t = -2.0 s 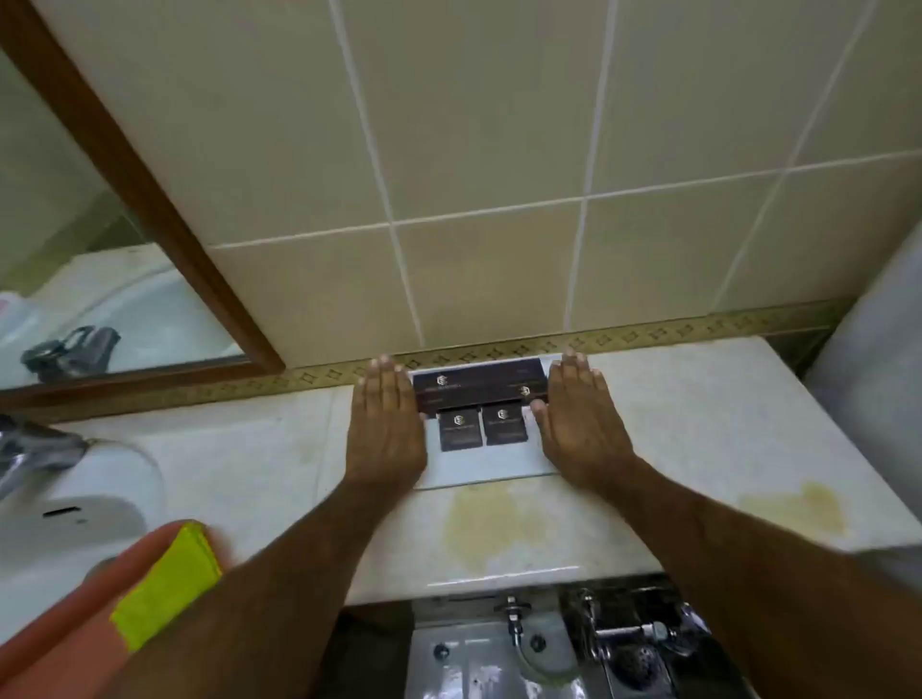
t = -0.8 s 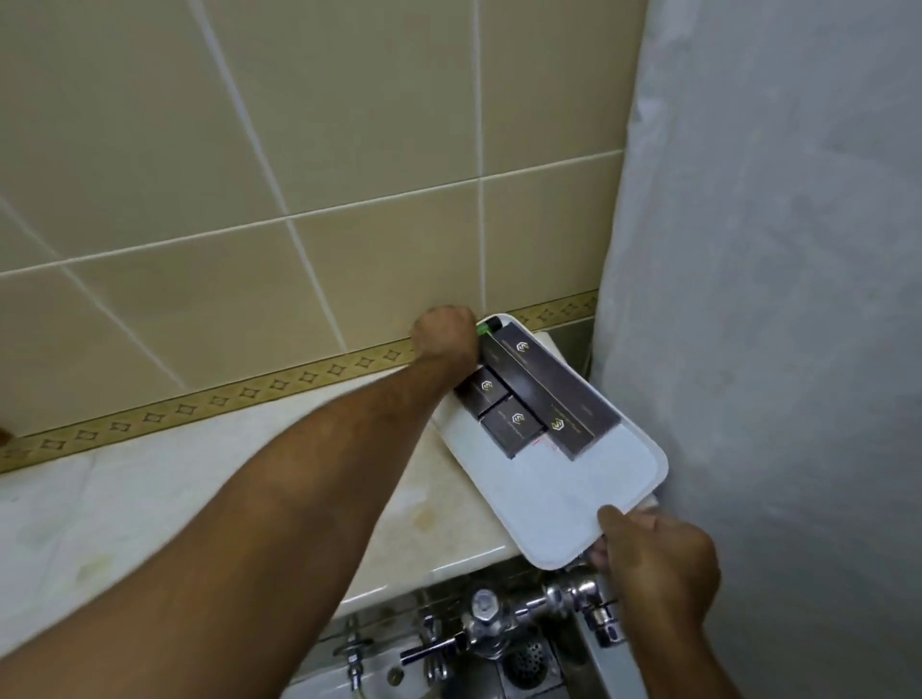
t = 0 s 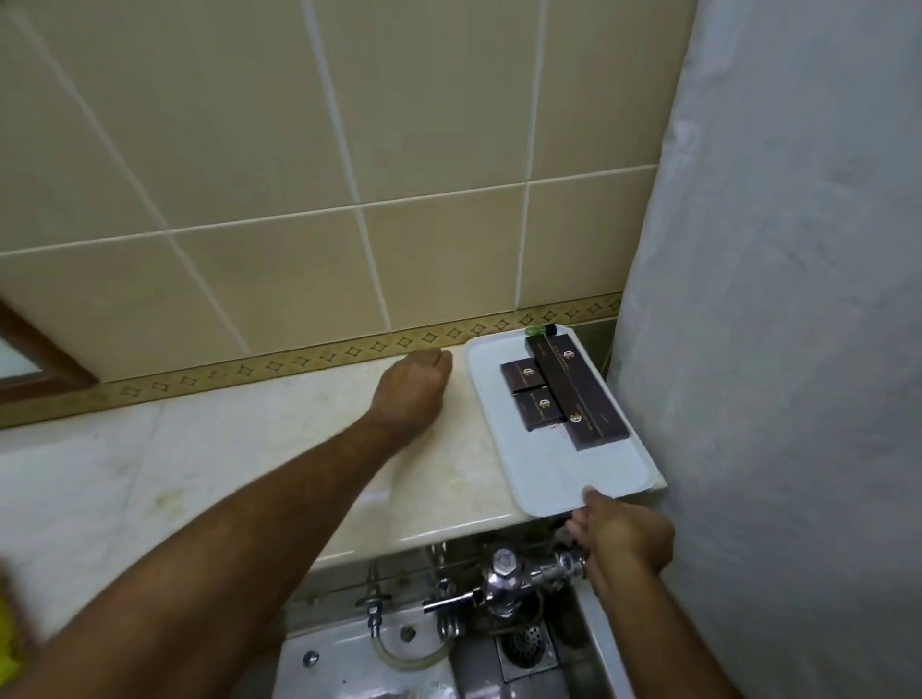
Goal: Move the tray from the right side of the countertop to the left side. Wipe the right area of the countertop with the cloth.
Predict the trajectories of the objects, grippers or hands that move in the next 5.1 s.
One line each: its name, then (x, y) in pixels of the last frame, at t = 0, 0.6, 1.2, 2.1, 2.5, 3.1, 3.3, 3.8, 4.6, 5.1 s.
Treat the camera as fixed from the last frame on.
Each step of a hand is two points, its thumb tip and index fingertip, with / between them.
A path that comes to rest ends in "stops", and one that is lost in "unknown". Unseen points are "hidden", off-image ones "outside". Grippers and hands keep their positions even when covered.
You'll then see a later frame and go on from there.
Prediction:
white tray with toiletries: (556, 419) (452, 429) stops
yellow cloth: (9, 641) (9, 641) outside (153, 523) (158, 482) (255, 506) (285, 454) (356, 446) (443, 479) (270, 473)
left hand: (424, 379)/(438, 355) outside outside (45, 551)/outside (48, 558)/(1, 519) (79, 537)/(51, 480) (157, 507)/(133, 456) (184, 502)/(172, 453) (187, 505)/(180, 457) outside
right hand: (581, 489)/(583, 510) outside outside/(13, 570) (94, 537)/(124, 484) (99, 512)/(129, 460) (195, 534)/(220, 482) (233, 468)/(257, 423) (310, 468)/(330, 424) (391, 498)/(428, 452) (191, 501)/(225, 448)

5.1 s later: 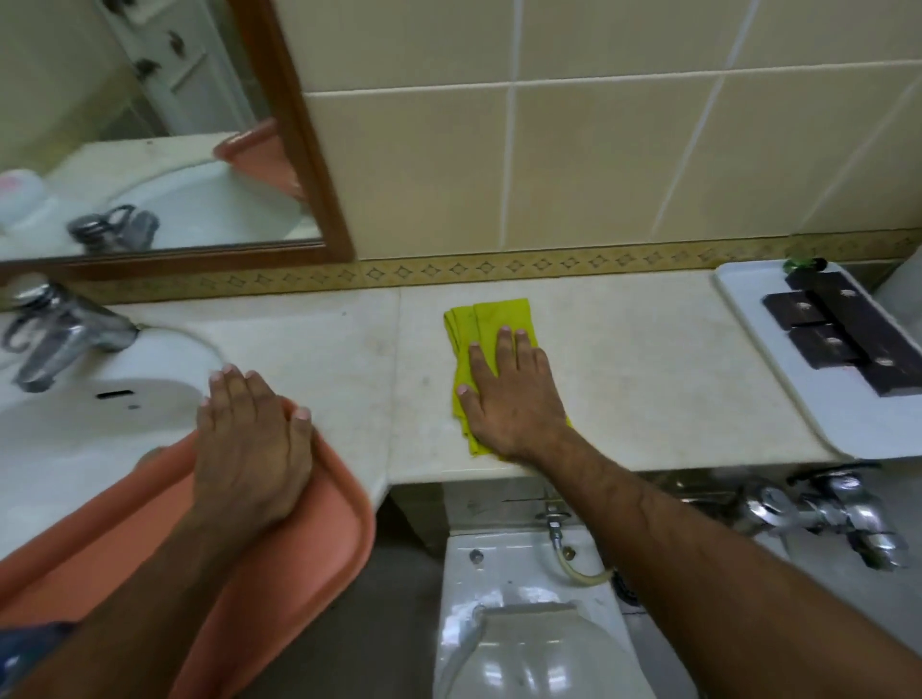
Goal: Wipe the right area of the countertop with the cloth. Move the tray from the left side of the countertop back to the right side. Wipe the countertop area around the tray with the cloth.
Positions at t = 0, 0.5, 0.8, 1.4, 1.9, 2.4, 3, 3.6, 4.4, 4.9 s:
white tray with toiletries: (827, 355) (827, 355) (827, 355) (891, 357) (860, 361) (614, 331) (577, 325) stops
yellow cloth: (497, 375) (371, 400) (360, 406) (360, 386) (360, 386) (360, 386) (377, 414) (547, 317) (761, 372) (737, 330)
left hand: (297, 407)/(247, 375) (271, 458)/(230, 419) (276, 461)/(229, 439) (730, 270)/(708, 276) (711, 282)/(707, 285) (494, 353)/(481, 369) (358, 355)/(349, 325) (587, 219)/(586, 226) (667, 319)/(635, 287) (671, 321)/(643, 290)
right hand: (463, 385)/(479, 341) (344, 426)/(344, 380) (373, 452)/(373, 408) (911, 428)/(886, 476) outside (736, 335)/(727, 342) (648, 394)/(644, 390) (566, 400)/(553, 365) (733, 351)/(724, 319) (699, 303)/(686, 278)

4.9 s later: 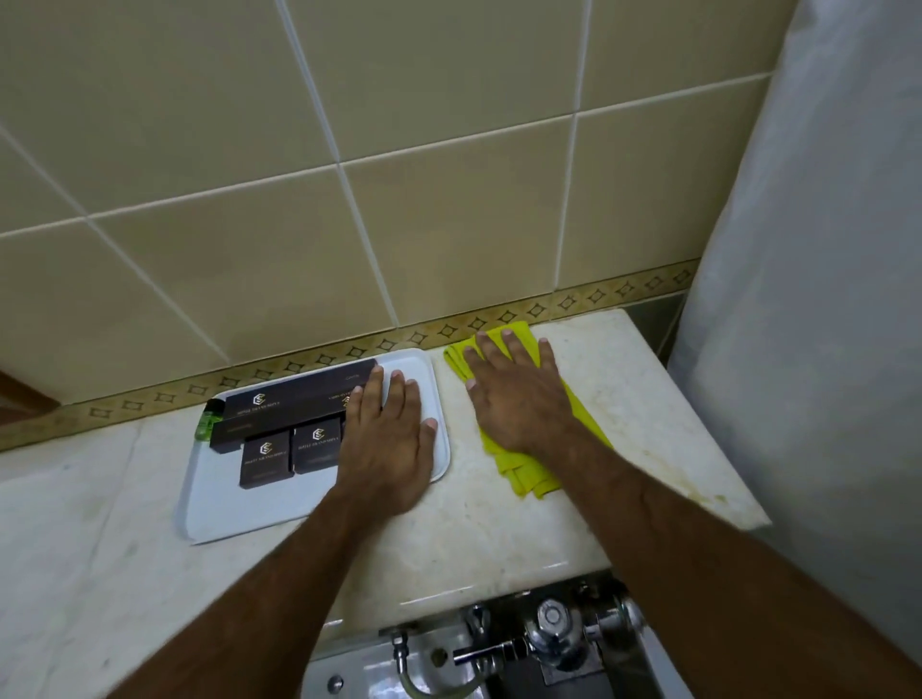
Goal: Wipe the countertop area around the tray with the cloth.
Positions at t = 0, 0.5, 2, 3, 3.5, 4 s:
yellow cloth: (521, 408) (684, 478) (408, 600) outside (24, 651) outside
left hand: (430, 419)/(412, 380) (432, 420)/(412, 385) outside outside outside outside
right hand: (472, 385)/(471, 352) (626, 433)/(636, 393) (372, 604)/(402, 542) (64, 630)/(97, 616) (81, 698)/outside outside

